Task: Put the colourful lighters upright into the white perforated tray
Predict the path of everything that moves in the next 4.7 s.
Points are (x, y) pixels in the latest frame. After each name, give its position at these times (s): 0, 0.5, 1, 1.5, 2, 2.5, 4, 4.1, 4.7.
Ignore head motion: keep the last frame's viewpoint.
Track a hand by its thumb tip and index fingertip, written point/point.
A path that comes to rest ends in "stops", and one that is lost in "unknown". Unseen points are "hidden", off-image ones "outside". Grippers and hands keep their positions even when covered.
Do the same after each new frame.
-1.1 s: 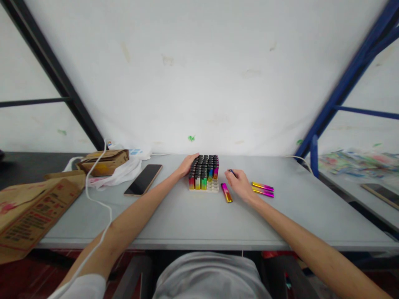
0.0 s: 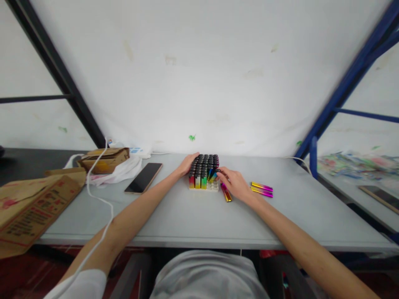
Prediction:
magenta and gold lighter: (262, 186) (262, 186) (262, 186) (262, 186) (262, 186) (258, 180) (233, 172) stops
right hand: (217, 174)/(214, 172) (215, 174)/(211, 172) (212, 176)/(211, 172) (212, 178)/(215, 179) (249, 177)/(249, 176) (250, 177)/(251, 177) (225, 167)/(230, 177) (224, 168)/(231, 179) (225, 169)/(226, 176)

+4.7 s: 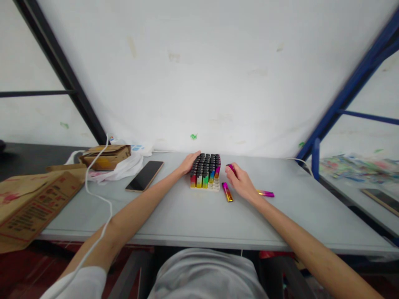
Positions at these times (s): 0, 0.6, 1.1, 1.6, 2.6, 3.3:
magenta and gold lighter: (233, 170) (220, 175) (217, 175) stops
magenta and gold lighter: (264, 194) (264, 194) (264, 194) (264, 194) (241, 167) (239, 170)
right hand: (226, 168)/(227, 175) (221, 173)/(224, 179) (226, 172)/(227, 174) (247, 189)/(246, 183) (235, 165)/(235, 166) (231, 165)/(239, 177)

